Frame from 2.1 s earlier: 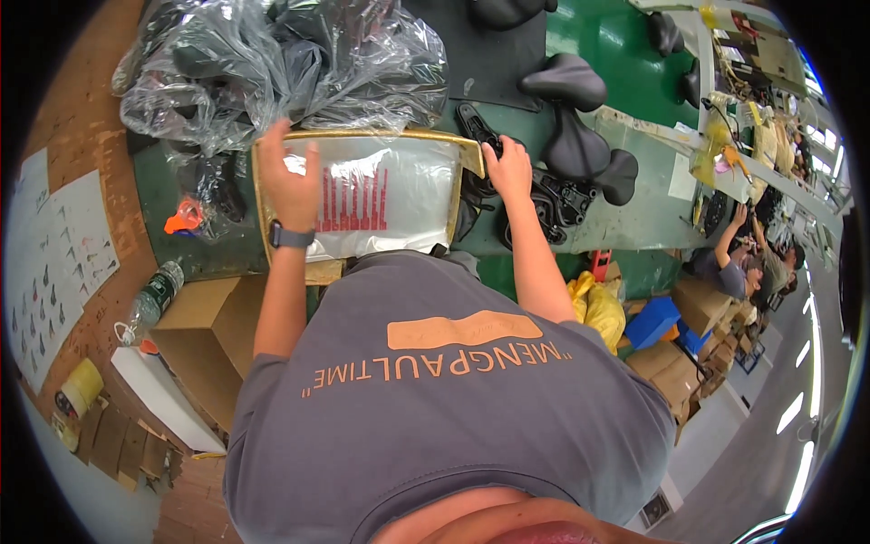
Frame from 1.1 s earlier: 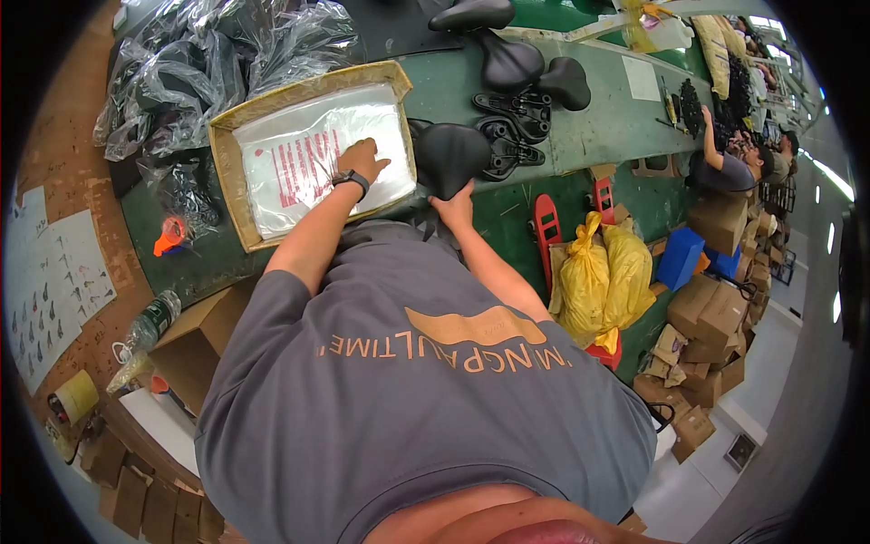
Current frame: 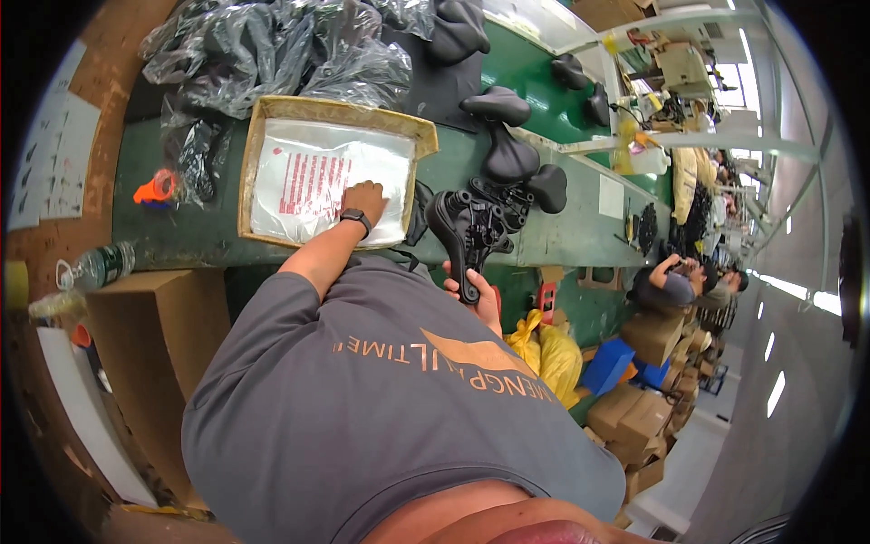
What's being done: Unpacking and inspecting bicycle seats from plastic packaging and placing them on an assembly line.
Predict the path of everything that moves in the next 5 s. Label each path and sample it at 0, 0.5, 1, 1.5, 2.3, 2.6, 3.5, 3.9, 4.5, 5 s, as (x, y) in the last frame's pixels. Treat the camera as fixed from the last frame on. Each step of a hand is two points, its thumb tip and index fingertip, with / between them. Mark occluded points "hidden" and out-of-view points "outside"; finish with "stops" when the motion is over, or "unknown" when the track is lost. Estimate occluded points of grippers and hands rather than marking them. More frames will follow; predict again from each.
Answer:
black bicycle saddle: (466, 231) (473, 210) (388, 152) (416, 140) (419, 91) (283, 13) hidden hidden hidden hidden
black bicycle saddle: (482, 228) (482, 228) (482, 228) (482, 228) (482, 228) (482, 228) (471, 228) (432, 240) (434, 244) (437, 235)
clear plastic bag with red print: (329, 186) (318, 188) (310, 182) (305, 179) (419, 66) (293, 3) hidden hidden hidden hidden
left hand: (387, 199)/(377, 191) (361, 181)/(363, 181) (351, 211)/(353, 200) (293, 171)/(295, 167) (363, 146)/(365, 126) (265, 21)/(285, 17) (304, 129)/(307, 124) (357, 172)/(355, 168) (367, 203)/(359, 198) (382, 199)/(373, 193)
right hand: (473, 270)/(448, 265) (460, 256)/(446, 233) (395, 209)/(378, 190) (410, 226)/(394, 190) (398, 166)/(409, 136) (419, 131)/(430, 101) (470, 224)/(492, 213) (444, 238)/(458, 238) (448, 252)/(441, 254) (451, 251)/(433, 252)

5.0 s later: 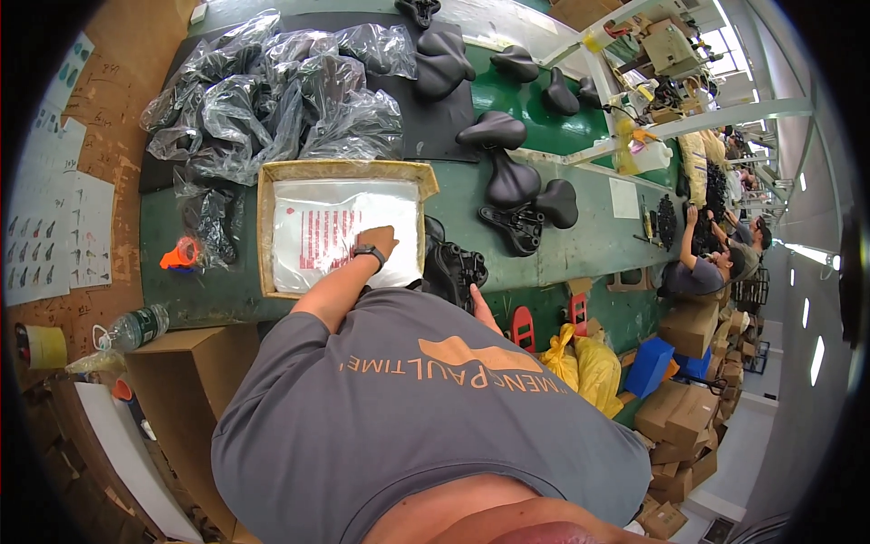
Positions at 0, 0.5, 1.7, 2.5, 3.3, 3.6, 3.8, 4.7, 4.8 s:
black bicycle saddle: (455, 271) (455, 260) (454, 255) (458, 251) (457, 250) (473, 243) (473, 239) (373, 215) (377, 213)
left hand: (398, 243)/(389, 238) (399, 244)/(389, 235) (398, 255)/(385, 246) (386, 242)/(386, 242) (383, 237)/(378, 245) (383, 240)/(380, 228) (377, 235)/(377, 228) (375, 255)/(374, 260) (368, 257)/(372, 262)
right hand: (470, 285)/(453, 287) (454, 270)/(444, 280) (448, 266)/(441, 277) (447, 269)/(443, 275) (453, 262)/(448, 276) (471, 259)/(462, 270) (475, 258)/(463, 268) (388, 245)/(381, 243) (385, 242)/(380, 241)

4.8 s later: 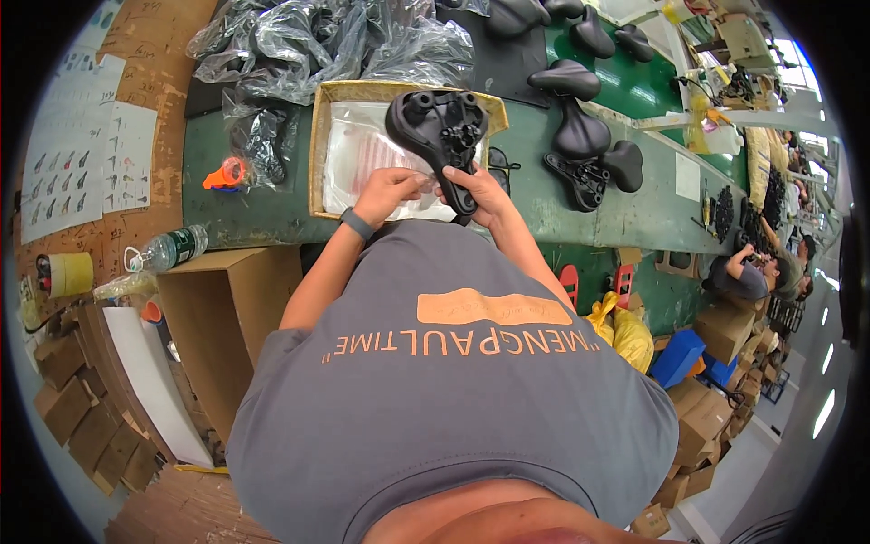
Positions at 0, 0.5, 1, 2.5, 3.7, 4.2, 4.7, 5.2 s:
black bicycle saddle: (440, 137) (505, 129) (434, 147) (512, 161) (197, 148) stops
black bicycle saddle: (579, 180) (579, 180) (579, 180) (579, 180) (574, 181) (538, 184) (530, 194) (490, 137)
clear plastic bag with red print: (385, 160) (400, 165) (402, 169) (420, 176) (198, 140) stops
left hand: (425, 185)/(429, 190) (366, 164)/(370, 164) (424, 208)/(421, 206) (418, 175)/(431, 172) (433, 59)/(427, 53) (457, 178)/(444, 167) (437, 161)/(432, 165) (431, 197)/(441, 182)
right hand: (446, 170)/(439, 169) (495, 186)/(508, 166) (442, 195)/(445, 178) (521, 202)/(506, 194) (559, 170)/(577, 166) (575, 190)/(548, 194) (529, 228)/(561, 206) (503, 185)/(485, 168)

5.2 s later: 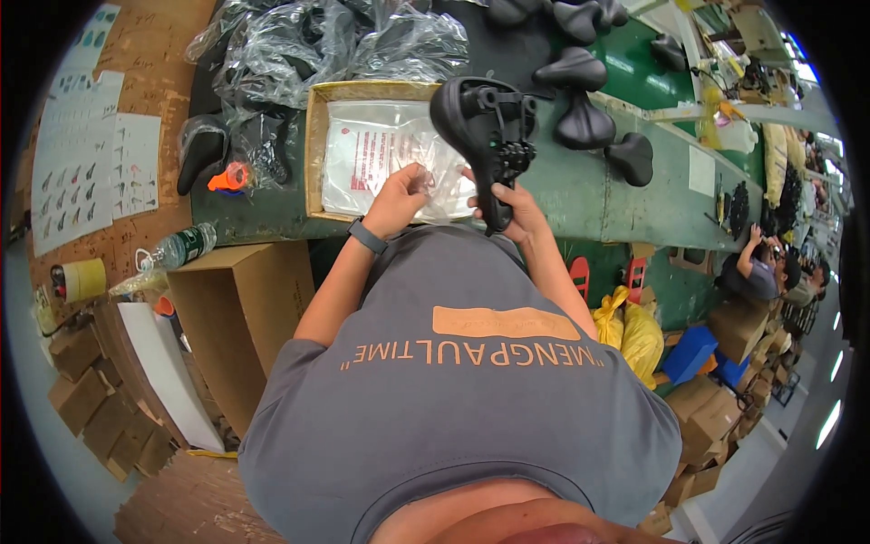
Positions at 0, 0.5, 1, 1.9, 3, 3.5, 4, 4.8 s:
black bicycle saddle: (488, 133) (445, 118) (446, 146) (197, 88) stops
black bicycle saddle: (631, 158) (631, 158) (631, 158) (635, 161) (582, 192) (548, 208) stops
clear plastic bag with red print: (405, 166) (370, 154) (448, 140) (192, 87) stops
left hand: (425, 197)/(434, 182) (304, 166)/(312, 161) (456, 185)/(473, 166) (443, 119)/(441, 114) (454, 161)/(443, 165) (454, 165)/(445, 164) (460, 169)/(451, 166) (446, 166)/(445, 167)
right hand: (495, 187)/(478, 167) (446, 204)/(433, 169) (466, 191)/(487, 150) (594, 138)/(588, 136) (587, 209)/(574, 215) (551, 224)/(551, 230) (538, 237)/(542, 239) (534, 237)/(537, 237)

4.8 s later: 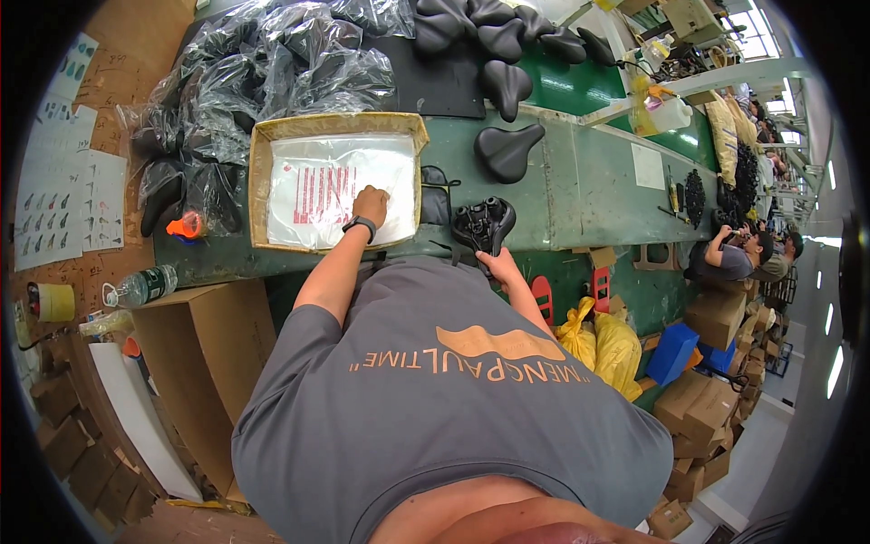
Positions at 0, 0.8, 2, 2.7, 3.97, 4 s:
black bicycle saddle: (484, 226) (482, 224) (412, 163) (397, 137) (422, 126) (422, 124)
clear plastic bag with red print: (340, 193) (342, 193) (332, 190) (324, 188) (332, 170) (330, 170)
left hand: (385, 195)/(385, 197) (384, 200)/(381, 202) (374, 208)/(376, 197) (279, 207)/(288, 204) (314, 171)/(321, 165) (312, 169)/(319, 163)
right hand: (477, 253)/(483, 254) (475, 251)/(483, 250) (431, 214)/(421, 193) (420, 205)/(402, 184) (435, 185)/(412, 163) (437, 184)/(415, 162)

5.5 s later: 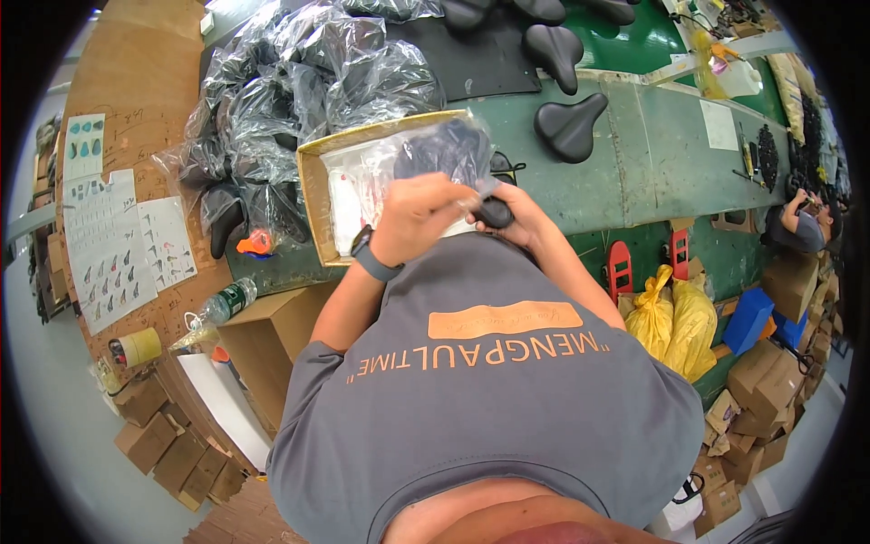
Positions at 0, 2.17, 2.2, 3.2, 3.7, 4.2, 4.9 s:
black bicycle saddle: (449, 163) (274, 221) stops
black bicycle saddle: (570, 126) (531, 222) (529, 221) (523, 212) (522, 210) (524, 215) (524, 227)
clear plastic bag with red print: (428, 163) (273, 227) stops
left hand: (465, 200)/(471, 193) (417, 207)/(415, 207) (416, 208)/(413, 209) (434, 180)/(414, 157) (439, 191)/(434, 191) (458, 209)/(449, 200) (441, 198)/(445, 198)
right hand: (482, 185)/(466, 179) (553, 238)/(574, 207) (552, 241)/(572, 208) (540, 225)/(556, 197) (539, 222)/(553, 193) (539, 227)/(553, 198) (527, 241)/(530, 237)

